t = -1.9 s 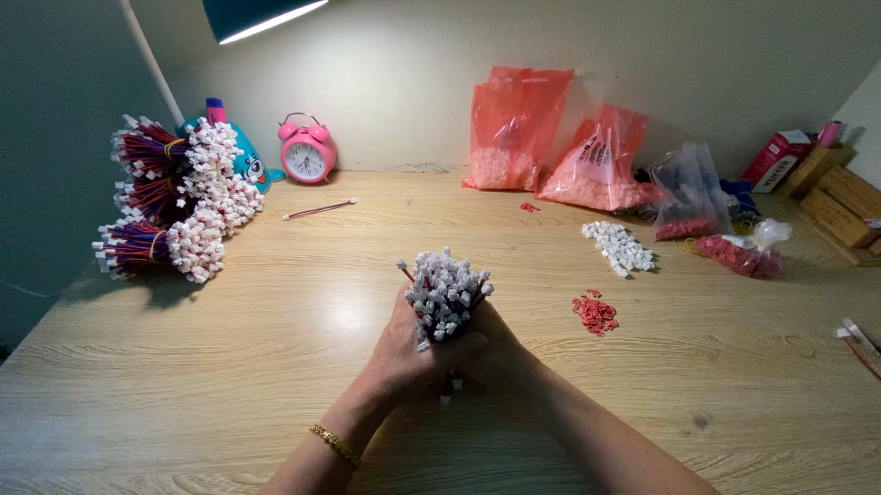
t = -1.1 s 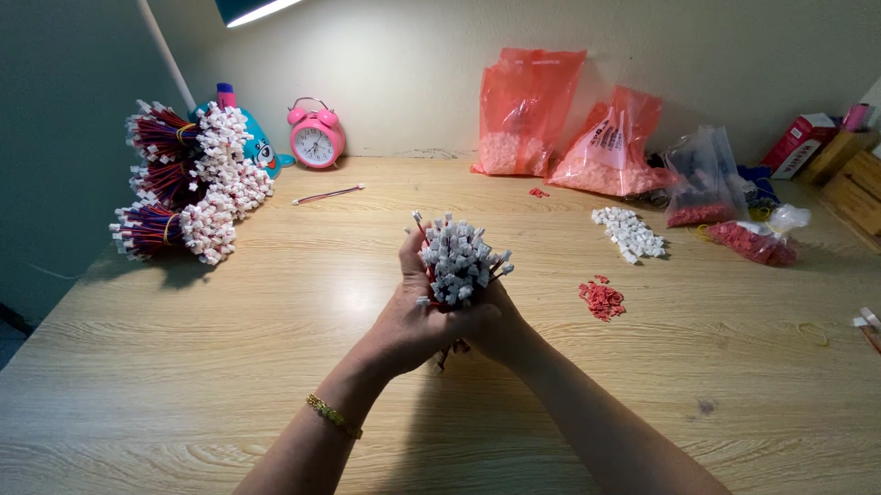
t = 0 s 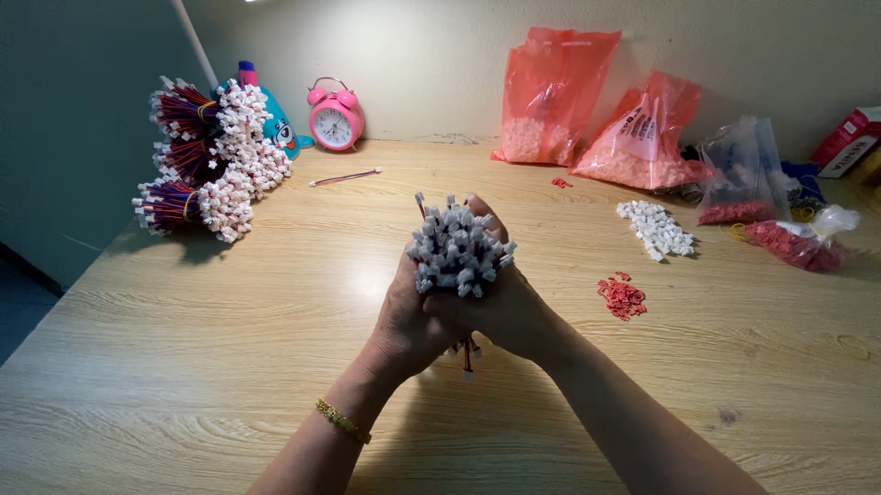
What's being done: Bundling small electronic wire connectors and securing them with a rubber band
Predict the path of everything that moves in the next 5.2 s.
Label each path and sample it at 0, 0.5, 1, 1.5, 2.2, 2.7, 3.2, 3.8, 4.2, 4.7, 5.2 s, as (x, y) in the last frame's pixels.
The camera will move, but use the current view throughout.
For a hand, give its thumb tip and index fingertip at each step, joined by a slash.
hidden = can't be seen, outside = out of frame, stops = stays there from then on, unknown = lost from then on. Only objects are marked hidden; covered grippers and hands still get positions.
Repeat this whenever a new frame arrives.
large bunch of red and blue connector wires: (458, 261) (448, 272) (456, 283) (463, 275) (398, 265) (400, 265) (393, 276) (358, 309) (401, 326) (442, 308) (419, 296)
left hand: (466, 301)/(451, 255) (476, 307)/(449, 253) (467, 333)/(422, 226) (483, 329)/(440, 226) (413, 245)/(417, 236) (391, 233)/(414, 226) (425, 247)/(439, 232) (316, 269)/(356, 253) (361, 290)/(415, 258) (433, 294)/(474, 250) (406, 276)/(421, 231)
right hand: (434, 302)/(472, 201) (432, 314)/(455, 222) (429, 340)/(488, 208) (435, 324)/(479, 220) (557, 196)/(545, 168) (530, 216)/(469, 195) (480, 262)/(453, 215) (726, 320)/(679, 243) (571, 302)/(526, 268) (604, 299)/(568, 262) (570, 280)/(534, 248)

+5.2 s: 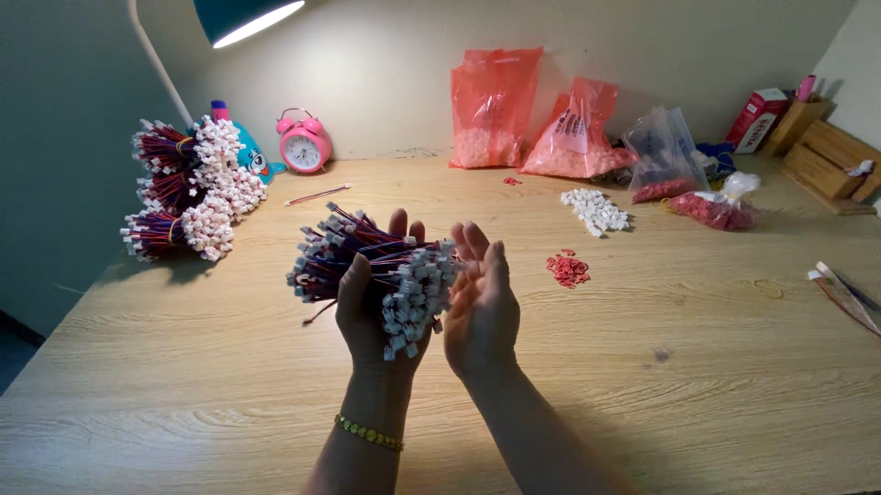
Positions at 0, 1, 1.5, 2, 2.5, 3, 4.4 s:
large bunch of red and blue connector wires: (377, 272) (384, 273) (379, 278) (382, 251) (385, 237) (401, 216) (397, 252)
single wire with white connectors: hidden (440, 218) (476, 175) hidden hidden hidden hidden
left hand: (363, 253)/(375, 219) (415, 252)/(404, 226) (377, 260)/(390, 226) (410, 237)/(413, 225) (417, 221)/(418, 222) (409, 207)/(400, 183) (400, 243)/(394, 235)
right hand: (502, 246)/(473, 225) (456, 256)/(454, 241) (470, 202)/(483, 181) (409, 240)/(412, 245) (377, 279)/(369, 272) (386, 230)/(371, 238) (397, 226)/(401, 248)

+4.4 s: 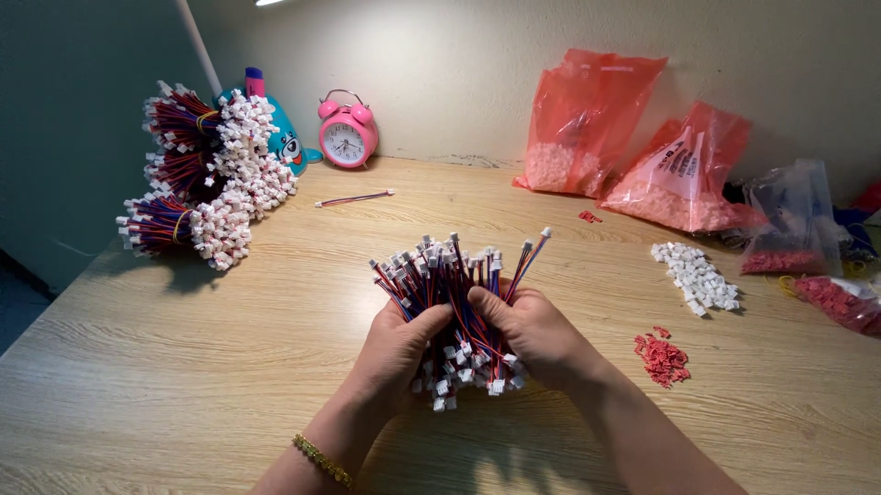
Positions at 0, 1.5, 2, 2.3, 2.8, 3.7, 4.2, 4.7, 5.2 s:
large bunch of red and blue connector wires: (454, 313) (414, 318) (405, 313) (398, 307) (419, 313) (351, 332) (385, 347) (374, 333) (374, 333)
smaller bunch of red and blue connector wires: hidden (493, 317) (490, 313) (507, 295) (496, 326) (621, 245) (547, 283) (511, 323) (548, 368)
left hand: (461, 306)/(452, 290) (457, 309)/(433, 292) (440, 298)/(423, 293) (434, 288)/(418, 281) (466, 312)/(445, 288) (390, 335)/(378, 315) (436, 318)/(392, 264) (560, 371)/(501, 281) (512, 390)/(528, 372)
right hand: (460, 282)/(457, 305) (457, 296)/(455, 295) (474, 285)/(458, 293) (489, 267)/(473, 280) (459, 310)/(457, 290) (609, 209)/(600, 218) (538, 245)/(521, 248) (495, 294)/(489, 319) (529, 326)/(523, 337)

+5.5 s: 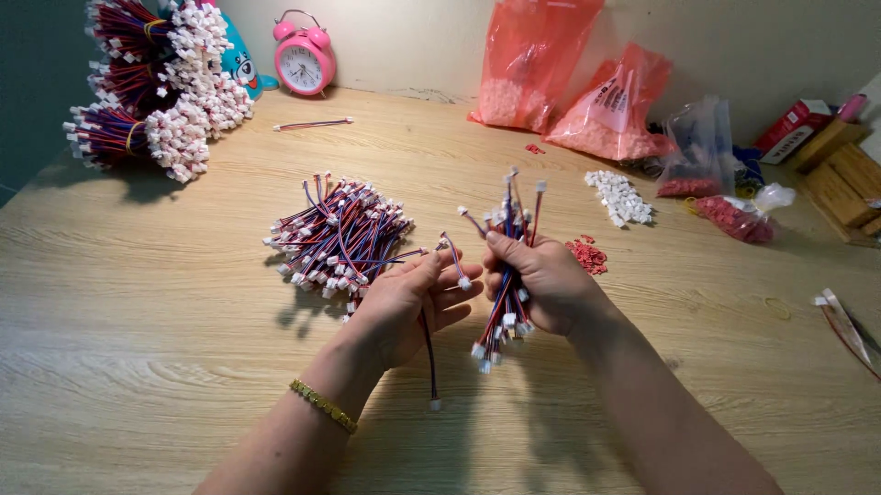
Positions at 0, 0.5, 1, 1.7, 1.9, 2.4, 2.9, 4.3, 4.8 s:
smaller bunch of red and blue connector wires: (508, 278) (512, 306) (495, 385) (502, 357) (489, 334) (464, 301) (468, 341) (455, 325) (461, 330)
left hand: (443, 251)/(462, 254) (454, 279)/(460, 264) (426, 263)/(442, 247) (507, 367)/(510, 329) (533, 408)/(482, 285) (494, 328)/(496, 304) (510, 346)/(509, 347) (483, 283)/(478, 288) (497, 272)/(488, 286)
right hand: (485, 233)/(488, 250) (489, 265)/(496, 279) (458, 377)/(465, 365) (480, 325)/(475, 326) (472, 317)/(458, 286) (478, 347)/(492, 240) (498, 221)/(475, 221) (488, 254)/(485, 253) (475, 276)/(472, 277)

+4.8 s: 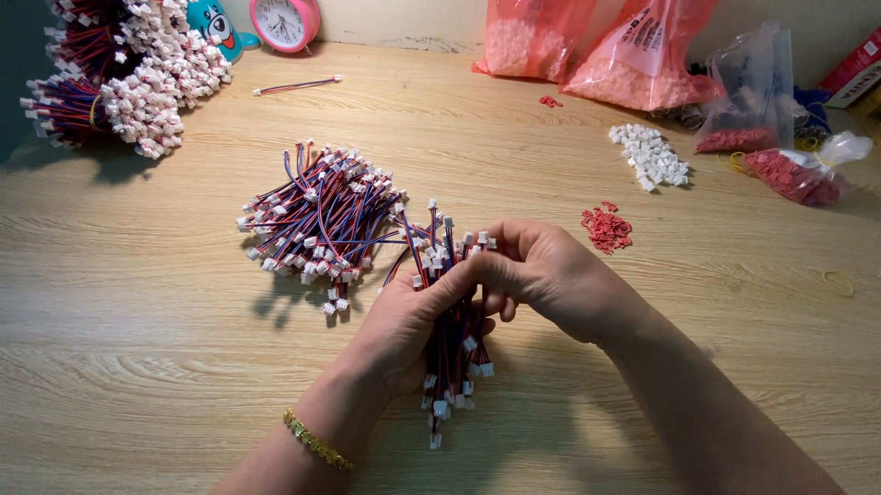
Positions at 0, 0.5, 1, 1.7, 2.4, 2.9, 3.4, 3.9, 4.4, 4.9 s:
smaller bunch of red and blue connector wires: (452, 323) (454, 330) (466, 311) (557, 227) (487, 261) (560, 237) (540, 252) (522, 258) (588, 214) (503, 247)
thin bunch of red and blue connector wires: hidden hidden hidden (434, 283) (445, 221) (432, 258) (458, 307) (452, 321) (391, 330) (403, 244)
left hand: (490, 257)/(483, 272) (486, 276)/(482, 289) (463, 235)/(478, 263) (397, 195)/(421, 205) (491, 169)/(501, 197) (463, 211)/(470, 216) (512, 249)/(493, 310) (503, 261)/(490, 307) (434, 257)/(463, 285) (446, 166)/(451, 184)
right hand: (467, 260)/(467, 259) (484, 265)/(479, 236) (488, 219)/(508, 195) (577, 190)/(554, 194) (471, 270)/(486, 280) (524, 202)/(523, 207) (515, 206)/(493, 206) (498, 223)/(472, 240) (585, 159)/(566, 161) (495, 258)/(499, 265)

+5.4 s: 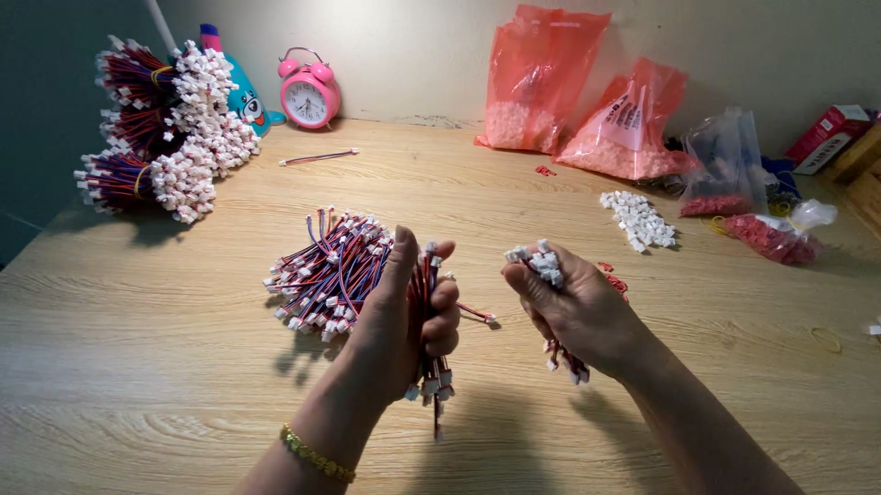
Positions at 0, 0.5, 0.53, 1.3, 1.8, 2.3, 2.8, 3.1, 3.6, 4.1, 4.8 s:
smaller bunch of red and blue connector wires: (551, 305) (493, 332) (494, 333) (528, 288) (545, 279) (552, 282) (564, 278) (559, 286) stops
left hand: (402, 225)/(453, 248) (415, 267)/(440, 246) (412, 267)/(443, 246) (430, 282)/(456, 287) (441, 287)/(443, 266) (515, 326)/(505, 309) (505, 325)/(487, 310) (507, 317)/(492, 297) (493, 310)/(495, 304) (486, 304)/(481, 318) (506, 327)/(495, 306)
right hand: (509, 272)/(511, 279) (454, 316)/(445, 301) (454, 316)/(448, 304) (512, 263)/(512, 244) (538, 253)/(537, 247) (555, 256)/(533, 248) (564, 261)/(552, 252) (560, 276)/(549, 267) (568, 264)/(558, 254) (559, 271)/(547, 262) (556, 267)/(551, 254)

